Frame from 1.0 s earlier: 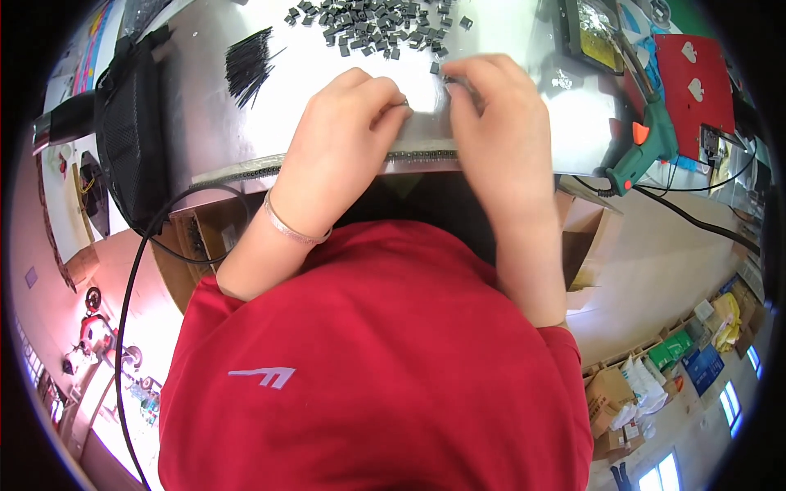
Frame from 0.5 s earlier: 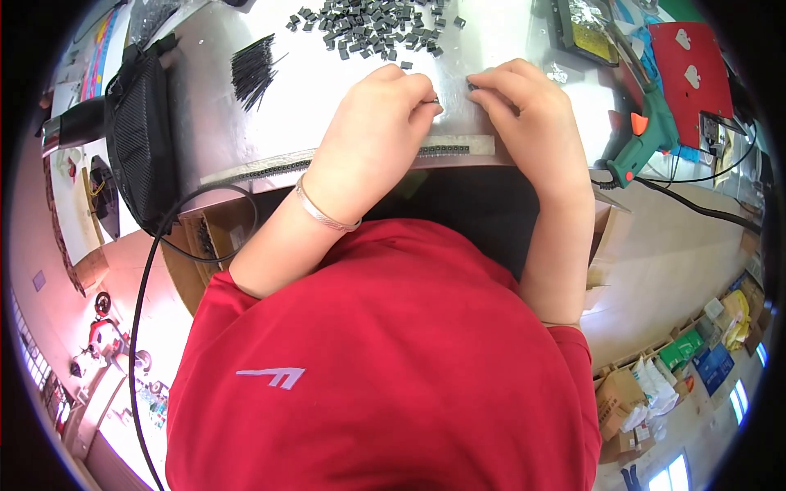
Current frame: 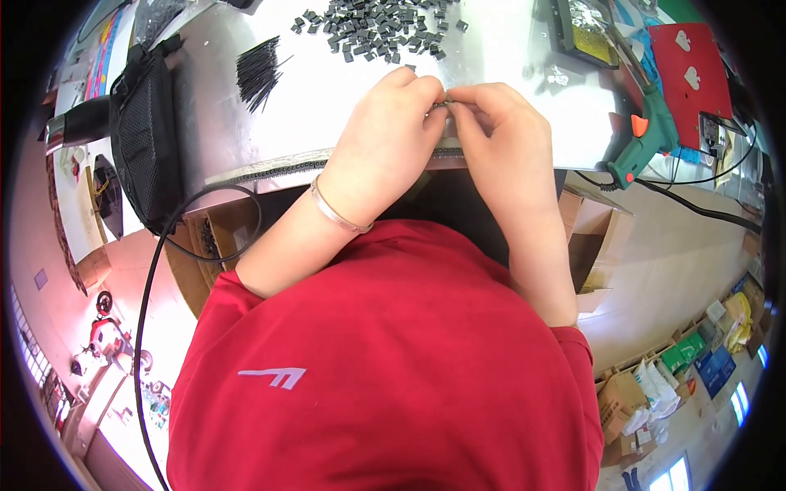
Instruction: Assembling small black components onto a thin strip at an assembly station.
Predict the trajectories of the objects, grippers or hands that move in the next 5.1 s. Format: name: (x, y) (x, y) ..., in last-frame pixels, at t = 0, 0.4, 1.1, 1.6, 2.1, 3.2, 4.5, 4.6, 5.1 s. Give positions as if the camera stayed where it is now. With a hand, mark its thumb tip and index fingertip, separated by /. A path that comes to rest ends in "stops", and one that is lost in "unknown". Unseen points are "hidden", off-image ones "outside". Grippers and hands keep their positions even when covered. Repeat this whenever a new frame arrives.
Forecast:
small black plastic component: (438, 104) (441, 106) (443, 103) (458, 120) (470, 152) (467, 157) hidden hidden hidden
small black plastic component: (448, 102) (452, 108) (452, 105) (468, 120) (482, 152) (479, 156) hidden hidden hidden
left hand: (435, 110)/(435, 100) (435, 111)/(437, 99) (434, 108)/(438, 98) (452, 124)/(458, 111) (461, 159)/(473, 144) (456, 166)/(465, 150) (461, 162)/(464, 156) (459, 162)/(465, 154) (463, 190)/(482, 116)
right hand: (465, 106)/(460, 93) (470, 113)/(459, 95) (464, 114)/(459, 97) (487, 127)/(482, 112) (499, 157)/(496, 142) (494, 164)/(492, 149) (496, 162)/(494, 154) (495, 160)/(492, 149) (523, 109)/(517, 72)

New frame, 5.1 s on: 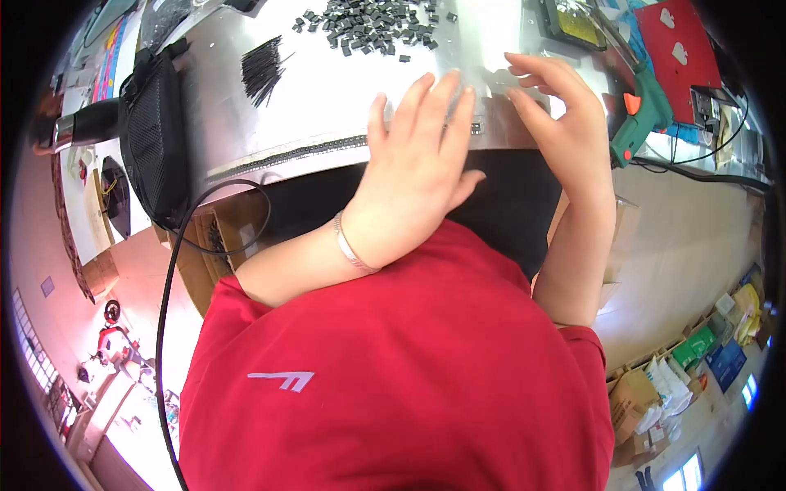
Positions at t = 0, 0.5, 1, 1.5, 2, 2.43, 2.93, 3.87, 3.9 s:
small black plastic component: (404, 58) (404, 63) (421, 69) (493, 91) (490, 123) (480, 125) (477, 126) hidden hidden
right hand: (516, 93)/(508, 58) (423, 59)/(415, 51) (440, 64)/(430, 57) (503, 98)/(502, 88) (495, 131)/(493, 115) (488, 132)/(486, 116) (490, 133)/(485, 119) (447, 151)/(475, 73) (445, 150)/(472, 73)

